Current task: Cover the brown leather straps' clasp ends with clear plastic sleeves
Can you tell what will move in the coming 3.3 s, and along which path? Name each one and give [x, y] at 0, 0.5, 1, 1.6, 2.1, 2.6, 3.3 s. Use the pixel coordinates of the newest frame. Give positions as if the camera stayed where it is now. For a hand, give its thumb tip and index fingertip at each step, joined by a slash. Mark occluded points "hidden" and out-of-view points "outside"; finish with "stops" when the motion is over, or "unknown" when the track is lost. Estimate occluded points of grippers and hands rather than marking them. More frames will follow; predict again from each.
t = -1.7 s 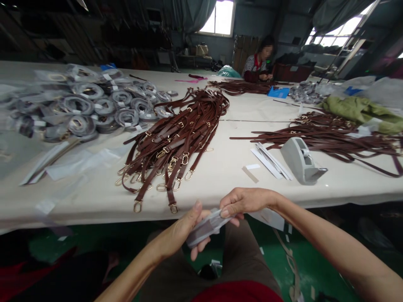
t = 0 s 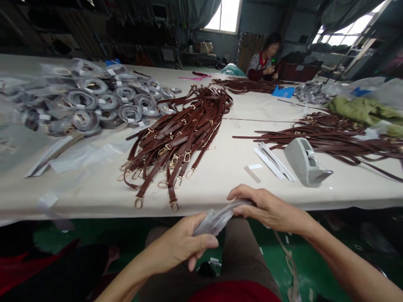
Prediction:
strap in clear plastic sleeve: [214, 222] [203, 228] [201, 217] [202, 215] [200, 224] [206, 204] [211, 179]
left hand: [219, 240]/[215, 237] [201, 207]/[212, 235] [187, 193]/[203, 205] [187, 193]/[199, 220] [199, 215]/[204, 216] [210, 201]/[211, 197] [205, 190]/[214, 184]
right hand: [235, 211]/[228, 206] [229, 202]/[232, 211] [216, 201]/[210, 217] [213, 209]/[210, 213] [206, 217]/[208, 209] [206, 200]/[206, 194] [224, 189]/[218, 180]

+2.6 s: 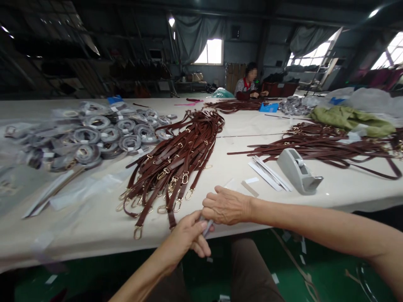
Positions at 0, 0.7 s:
strap in clear plastic sleeve: [207, 225] [210, 198]
left hand: [210, 222]/[212, 218] [206, 211]/[215, 203]
right hand: [207, 221]/[207, 215] [224, 207]/[218, 199]

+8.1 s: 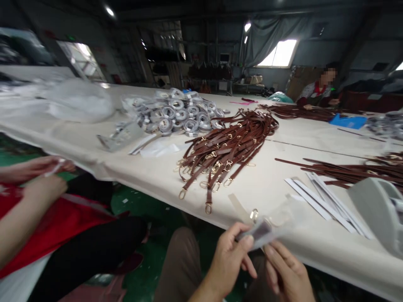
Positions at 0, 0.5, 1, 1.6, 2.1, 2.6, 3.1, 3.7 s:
strap in clear plastic sleeve: [259, 232] [256, 233] [248, 227] [258, 235] [250, 243] [249, 251] [251, 259] [254, 259]
white and tan paper strip: [244, 216] [246, 221] [247, 226] [256, 234] [259, 235] [255, 236] [259, 254] [259, 257]
left hand: [251, 236]/[251, 236] [255, 244]/[253, 237] [245, 231]/[244, 237] [250, 236]/[247, 236] [254, 245]/[252, 249] [256, 252]/[253, 255] [253, 252]/[249, 263] [256, 252]/[254, 258]

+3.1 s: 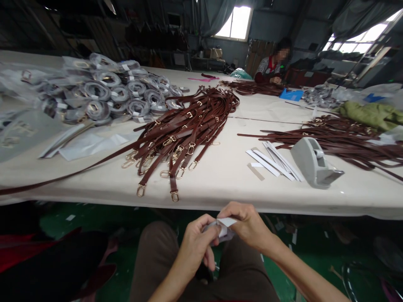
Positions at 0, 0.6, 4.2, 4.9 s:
strap in clear plastic sleeve: [220, 231] [221, 231] hidden [223, 206]
white and tan paper strip: [227, 223] [225, 227] hidden [220, 208]
right hand: [222, 220]/[219, 224] [232, 226]/[218, 225] [311, 189]/[313, 199] [227, 213]/[231, 223]

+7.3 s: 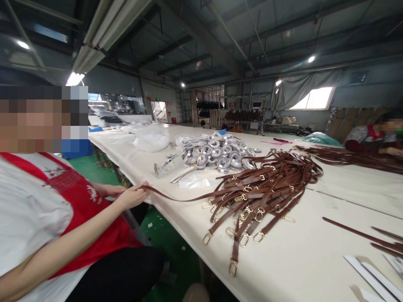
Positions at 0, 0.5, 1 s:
left hand: [145, 174]/[151, 180] [147, 185]/[144, 187] outside

